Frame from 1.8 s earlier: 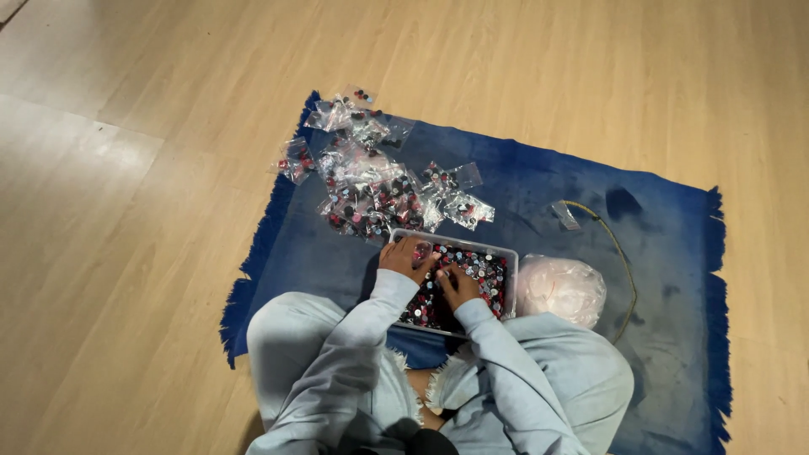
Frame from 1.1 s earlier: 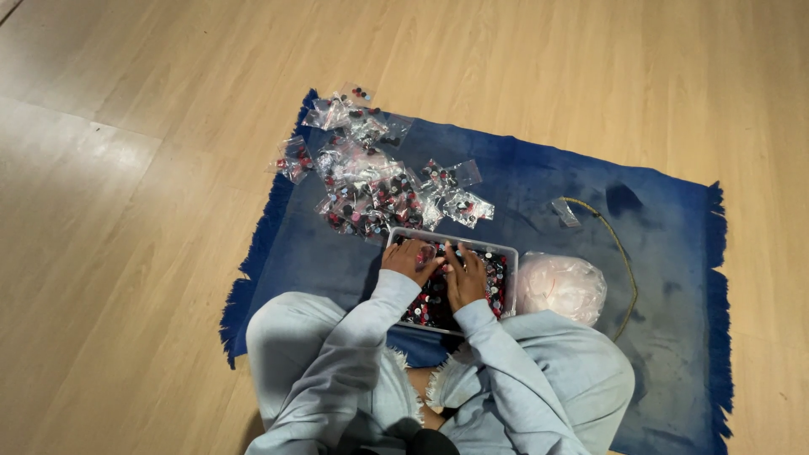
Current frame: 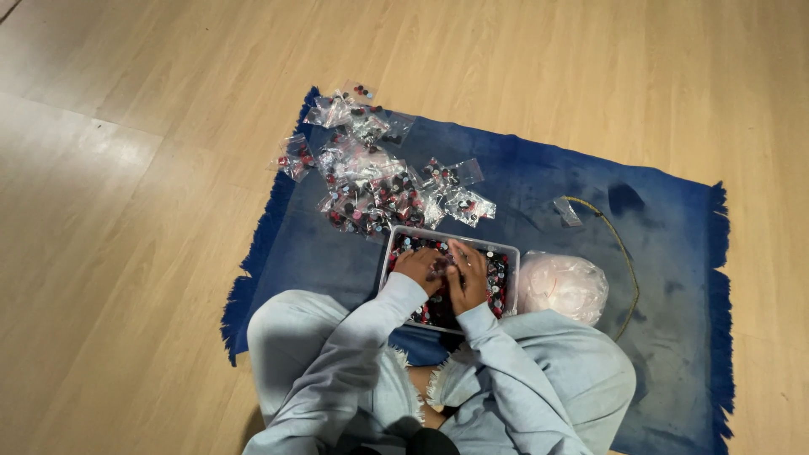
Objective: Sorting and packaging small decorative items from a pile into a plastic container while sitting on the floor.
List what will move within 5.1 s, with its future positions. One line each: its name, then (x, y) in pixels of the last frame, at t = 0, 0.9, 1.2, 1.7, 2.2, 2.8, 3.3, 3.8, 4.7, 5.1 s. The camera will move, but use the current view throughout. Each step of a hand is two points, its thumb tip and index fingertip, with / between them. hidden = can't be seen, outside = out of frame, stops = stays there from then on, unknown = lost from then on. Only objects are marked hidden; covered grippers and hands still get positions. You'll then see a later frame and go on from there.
small clear zip bag: (440, 263) (417, 248) (419, 249) (436, 263) (424, 252) (423, 252) (426, 252) (437, 262) (446, 266) (446, 261)
left hand: (442, 280)/(441, 256) (441, 248)/(422, 239) (443, 250)/(422, 242) (437, 281)/(435, 252) (443, 255)/(423, 244) (444, 255)/(423, 239) (445, 258)/(424, 242) (433, 280)/(433, 258) (445, 264)/(441, 261) (443, 257)/(438, 252)
right hand: (451, 267)/(449, 242) (444, 304)/(444, 295) (440, 281)/(440, 273) (446, 267)/(439, 240) (447, 265)/(457, 248) (428, 303)/(431, 297) (439, 272)/(442, 270) (434, 269)/(440, 249) (452, 262)/(455, 260) (454, 261)/(457, 259)

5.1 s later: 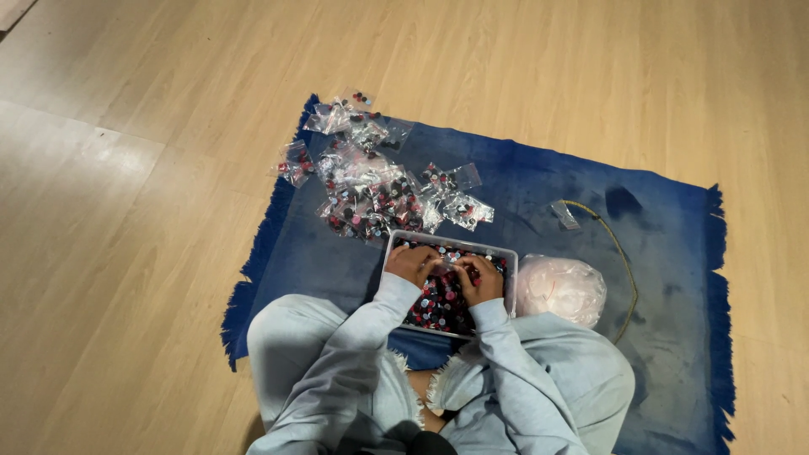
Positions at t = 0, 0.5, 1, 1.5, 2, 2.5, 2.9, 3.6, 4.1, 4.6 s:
small clear zip bag: (445, 265) (446, 263) (447, 262) (447, 261) (446, 262) (446, 263) (445, 262) (447, 262) (447, 261) (409, 225)
left hand: (442, 261)/(438, 256) (441, 260)/(438, 256) (444, 264)/(440, 258) (447, 267)/(443, 263) (440, 261)/(437, 256) (441, 259)/(438, 255) (443, 260)/(438, 256) (446, 262)/(440, 260) (448, 266)/(441, 263) (409, 232)/(406, 226)

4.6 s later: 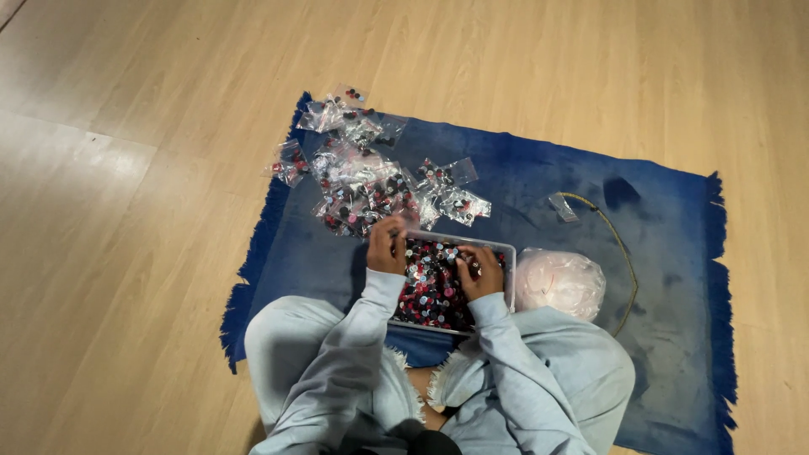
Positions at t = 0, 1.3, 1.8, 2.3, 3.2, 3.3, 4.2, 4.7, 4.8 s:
left hand: (405, 230)/(401, 224) (423, 242)/(422, 234) (447, 263)/(444, 254) (446, 262)/(446, 254) (450, 271)/(443, 247) (450, 272)/(446, 248) (444, 268)/(436, 250) stops
right hand: (457, 258)/(458, 248) (578, 261)/(582, 270) (453, 263)/(455, 261) (449, 263)/(452, 264) (458, 258)/(455, 256) (459, 261)/(456, 257) (455, 273)/(467, 269) (449, 273)/(448, 268) (456, 272)/(454, 266)

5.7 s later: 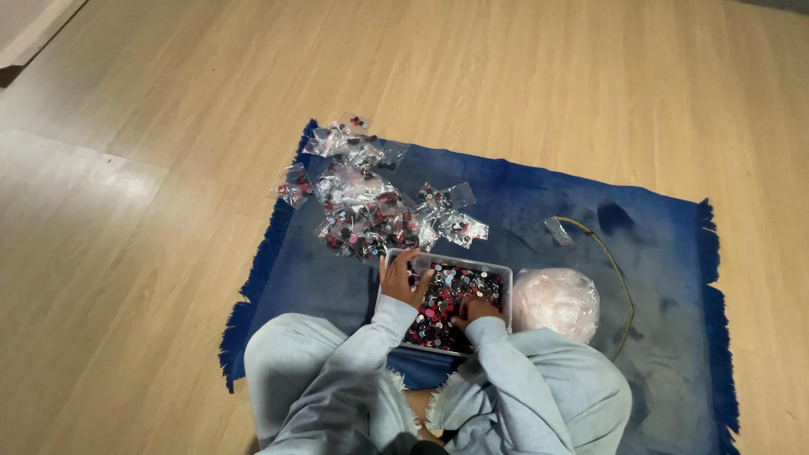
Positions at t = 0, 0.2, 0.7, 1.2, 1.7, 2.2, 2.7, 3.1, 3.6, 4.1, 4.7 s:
small clear zip bag: (420, 269) (425, 272) (429, 275) (429, 279) (437, 288) stops
left hand: (433, 272)/(418, 254) (442, 275)/(422, 257) (443, 281)/(431, 264) (443, 283)/(431, 267) stops
right hand: (452, 320)/(461, 319) (451, 320)/(454, 316) (445, 312)/(447, 311) (454, 306)/(462, 300) (452, 288)/(451, 278) (455, 282)/(459, 280) (454, 303)/(459, 300) (456, 283)/(460, 282) (453, 278)/(455, 276) (448, 324)/(454, 317) (451, 288)/(454, 287)

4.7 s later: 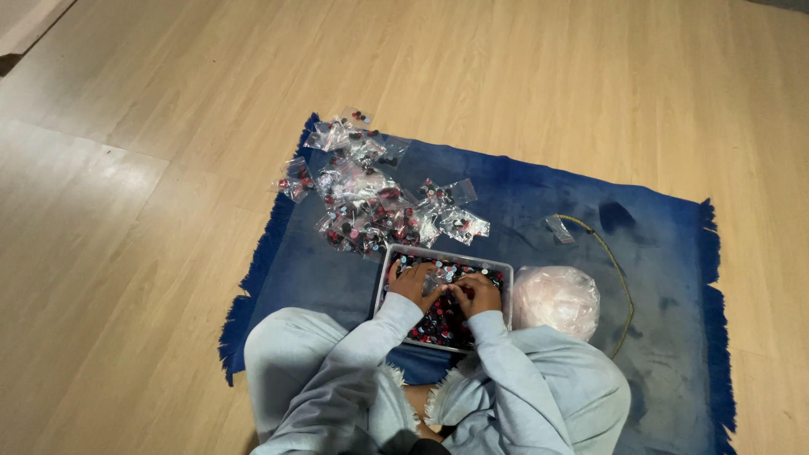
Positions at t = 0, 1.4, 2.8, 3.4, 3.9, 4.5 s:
right hand: (451, 285)/(454, 284) (434, 319)/(435, 309) (442, 277)/(443, 259) (443, 321)/(468, 308) (438, 291)/(440, 290) (441, 292)/(451, 291)

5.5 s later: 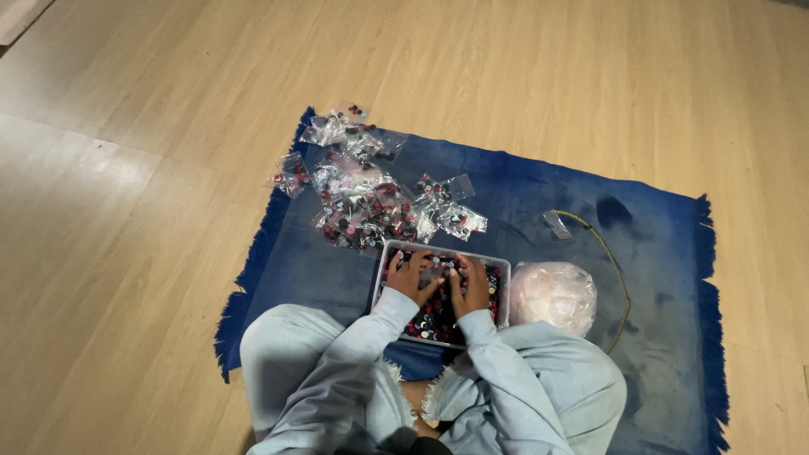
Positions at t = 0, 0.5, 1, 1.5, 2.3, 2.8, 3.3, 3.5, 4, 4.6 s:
right hand: (453, 270)/(456, 252) (426, 323)/(422, 313) (450, 280)/(451, 278) (449, 271)/(452, 272) (416, 313)/(415, 309) (449, 272)/(448, 270) (456, 268)/(457, 264) (464, 299)/(480, 293) (426, 303)/(448, 294) (446, 288)/(446, 283)

